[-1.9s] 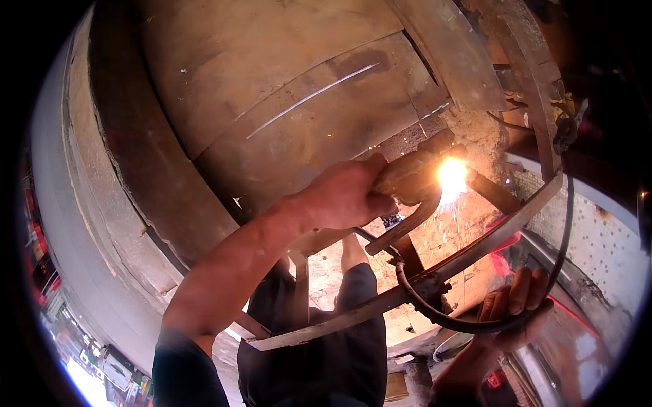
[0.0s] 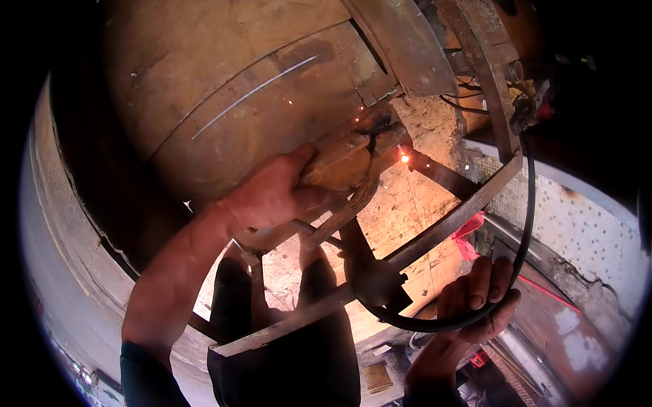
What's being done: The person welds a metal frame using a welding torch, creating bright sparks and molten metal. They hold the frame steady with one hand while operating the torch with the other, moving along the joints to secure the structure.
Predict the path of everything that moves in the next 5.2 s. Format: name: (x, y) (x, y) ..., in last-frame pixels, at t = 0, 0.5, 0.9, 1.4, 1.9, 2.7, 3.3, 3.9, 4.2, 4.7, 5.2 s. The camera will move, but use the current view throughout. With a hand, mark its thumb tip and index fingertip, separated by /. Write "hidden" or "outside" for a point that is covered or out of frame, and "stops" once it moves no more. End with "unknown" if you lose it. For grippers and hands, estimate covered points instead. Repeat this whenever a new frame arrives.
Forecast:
orange welding electrode holder with rod: (341, 165) (346, 169) (343, 169) (345, 169) (350, 166) (352, 161) (360, 162) (349, 148) (349, 151) (353, 153) (361, 152)
black welding cable: (456, 323) (457, 322) (458, 323) (457, 323) (456, 324) (457, 323) (461, 323) (457, 338) (450, 331) stops
left hand: (319, 197)/(318, 167) (323, 200)/(320, 169) (325, 199)/(321, 169) (326, 197)/(323, 167) (333, 196)/(327, 166) (335, 192)/(330, 164) (342, 189)/(334, 160) (335, 179)/(325, 152) (335, 180)/(325, 153) (333, 183)/(328, 157) (343, 182)/(337, 155)

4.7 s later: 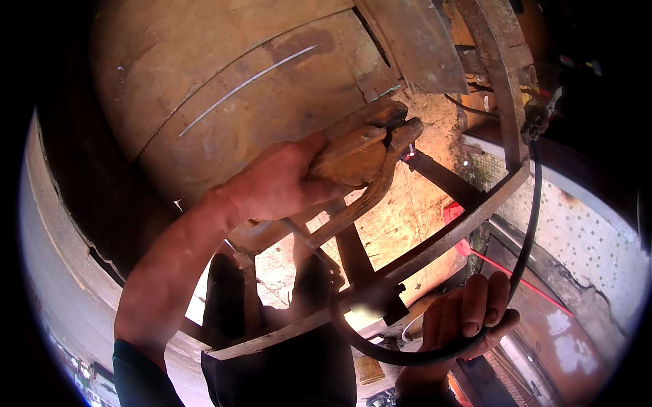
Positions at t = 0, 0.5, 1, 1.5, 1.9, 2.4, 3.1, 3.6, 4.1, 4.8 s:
orange welding electrode holder with rod: (352, 158) (361, 157) (358, 155) (362, 157) (364, 156) (346, 155) (344, 167) (341, 171) (343, 169) (285, 138)
left hand: (330, 190)/(324, 161) (340, 190)/(334, 159) (344, 190)/(337, 154) (342, 189)/(335, 158) (344, 188)/(339, 158) (331, 189)/(323, 158) (327, 200)/(319, 168) (321, 205)/(317, 171) (326, 201)/(318, 170) (295, 144)/(299, 143)

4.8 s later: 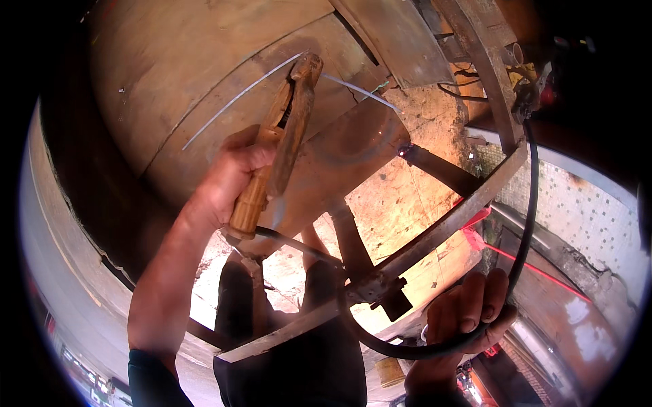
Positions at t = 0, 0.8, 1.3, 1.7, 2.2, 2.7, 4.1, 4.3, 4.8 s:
orange welding electrode holder with rod: (277, 142) (341, 163) (342, 163) (342, 161) (343, 162) (340, 165) (340, 166) (332, 162) (76, 241)
black welding cable: (448, 346) (446, 342) (444, 343) (444, 343) (445, 342) (445, 344) (445, 345) (452, 347) (491, 369)
left hand: (285, 146)/(291, 146) (329, 197)/(317, 168) (326, 197)/(318, 169) (327, 194)/(319, 169) (329, 197)/(321, 166) (330, 197)/(321, 170) (327, 196)/(320, 168) (319, 196)/(311, 168) (80, 276)/(106, 228)
right hand: (514, 306)/(487, 313) (511, 302)/(483, 309) (509, 302)/(481, 309) (517, 305)/(483, 308) (516, 306)/(484, 308) (516, 303)/(485, 308) (517, 308)/(483, 311) (517, 308)/(488, 311) (564, 317)/(543, 322)

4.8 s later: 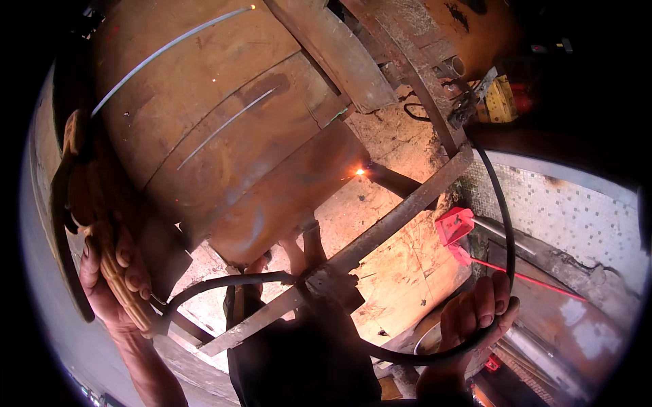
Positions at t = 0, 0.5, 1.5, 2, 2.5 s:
orange welding electrode holder with rod: (94, 219) (165, 381) outside (391, 394) (390, 398)
black welding cable: (443, 356) (447, 296) (409, 228) (366, 232) (344, 244)
left hand: (92, 244)/(117, 214) (206, 397)/(185, 364) outside outside/(371, 394) (392, 389)/(377, 389)
right hand: (519, 300)/(496, 307) (489, 261)/(482, 268) (433, 233)/(431, 238) (399, 194)/(387, 177) (446, 189)/(445, 165)

